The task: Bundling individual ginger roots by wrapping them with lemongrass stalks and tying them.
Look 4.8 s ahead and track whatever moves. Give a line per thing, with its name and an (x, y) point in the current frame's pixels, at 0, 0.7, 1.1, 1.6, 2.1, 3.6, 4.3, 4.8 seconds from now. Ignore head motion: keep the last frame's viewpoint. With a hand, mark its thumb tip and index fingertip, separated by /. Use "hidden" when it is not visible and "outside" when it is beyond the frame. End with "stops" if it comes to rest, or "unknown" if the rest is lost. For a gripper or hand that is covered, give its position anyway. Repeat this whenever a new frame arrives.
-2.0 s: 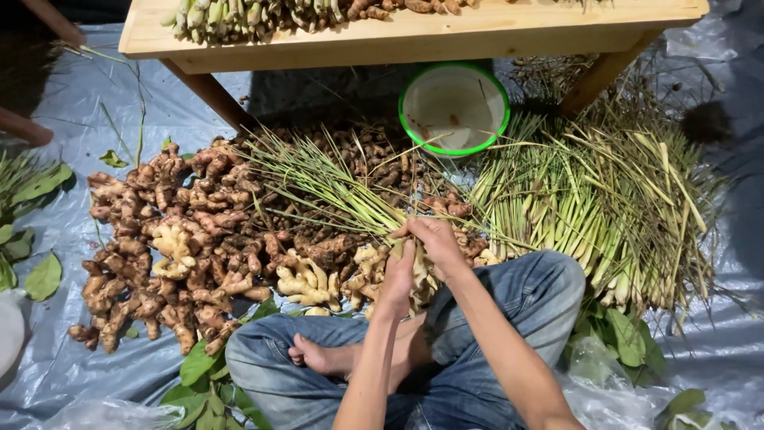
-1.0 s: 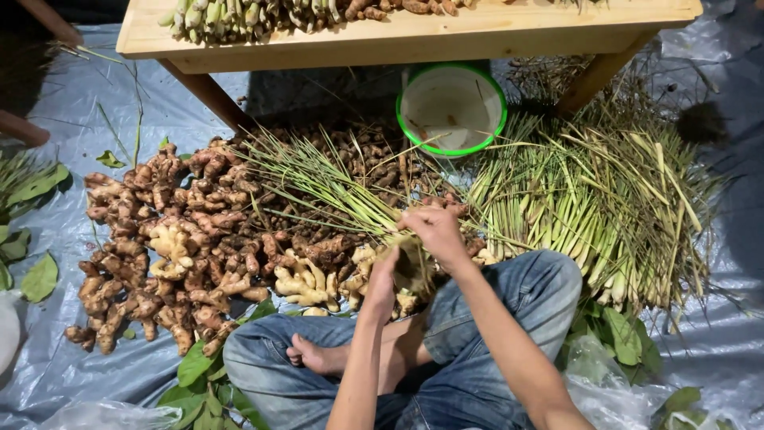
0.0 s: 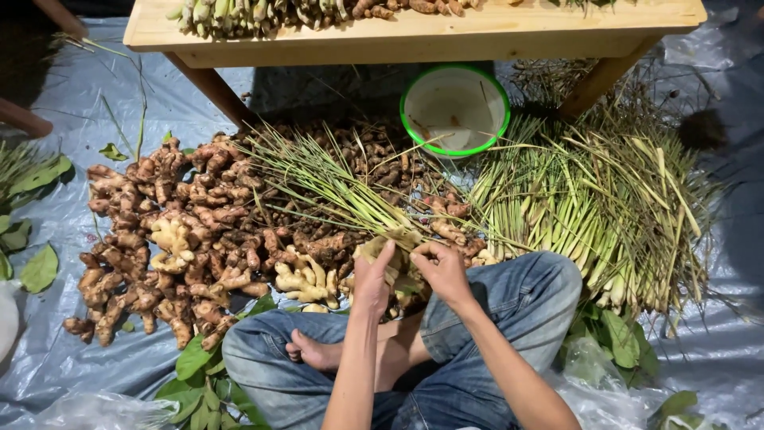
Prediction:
left hand: (391, 243)/(385, 237) (401, 243)/(394, 237) (407, 249)/(401, 240) (412, 253)/(407, 241) (407, 249)/(404, 240) (406, 255)/(401, 253) (391, 244)/(391, 242) (397, 247)/(395, 242)
right hand: (413, 257)/(410, 253) (410, 256)/(407, 257) (413, 257)/(410, 262) (414, 256)/(410, 259) (410, 256)/(409, 256) (407, 262)/(412, 278) (404, 271)/(403, 281) (405, 265)/(406, 276)

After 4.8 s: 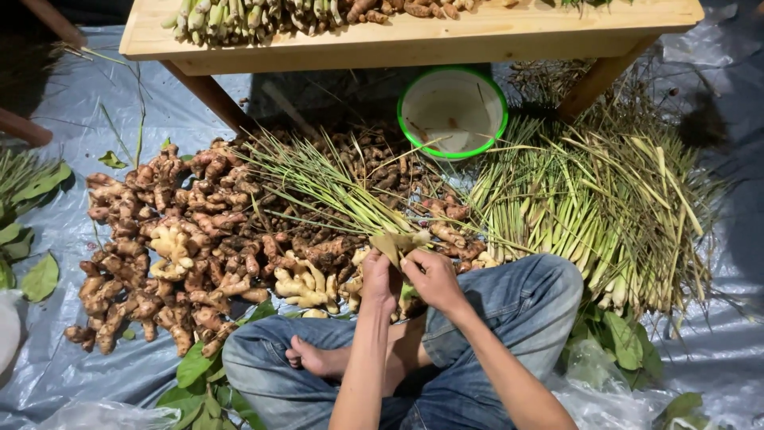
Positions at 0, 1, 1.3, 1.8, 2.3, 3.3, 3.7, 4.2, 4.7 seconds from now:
leaf-wrapped ginger and lemongrass bundle: (393, 247) (390, 248) (378, 242) (353, 229) (325, 227) (279, 219) (236, 237) (392, 246) (396, 247)
thin dry lemongrass tying strand: hidden (405, 265) (402, 270) (406, 273) (409, 275) (421, 250) (484, 240) (341, 123) (317, 136)
left hand: (396, 245)/(394, 240) (388, 243)/(387, 240) (372, 236)/(371, 234) (348, 217)/(347, 214) (313, 214)/(312, 211) (260, 218)/(258, 211) (218, 237)/(223, 231) (378, 233)/(387, 231) (405, 248)/(396, 250)
right hand: (403, 264)/(404, 275) (411, 274)/(412, 287) (416, 284)/(420, 296) (428, 289)/(434, 299) (440, 294)/(446, 304) (478, 264)/(479, 272) (533, 248)/(527, 250) (434, 245)/(430, 249) (418, 248)/(407, 260)

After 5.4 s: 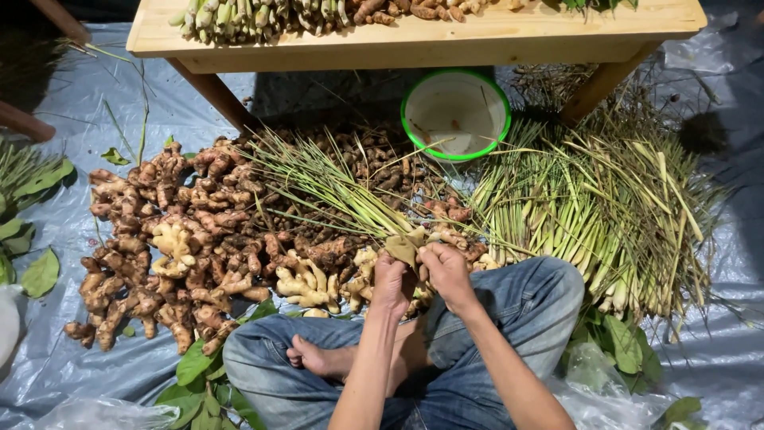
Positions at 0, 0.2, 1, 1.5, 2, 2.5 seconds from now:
leaf-wrapped ginger and lemongrass bundle: (402, 250) (403, 250) (405, 249) (405, 227) (412, 237) (406, 238)
thin dry lemongrass tying strand: hidden hidden (313, 134) (348, 123) (383, 112) (331, 119)
left hand: (416, 253)/(407, 252) (418, 254)/(410, 252) (417, 254)/(411, 248) (409, 219)/(405, 209) (404, 222)/(404, 215) (412, 235)/(409, 232)

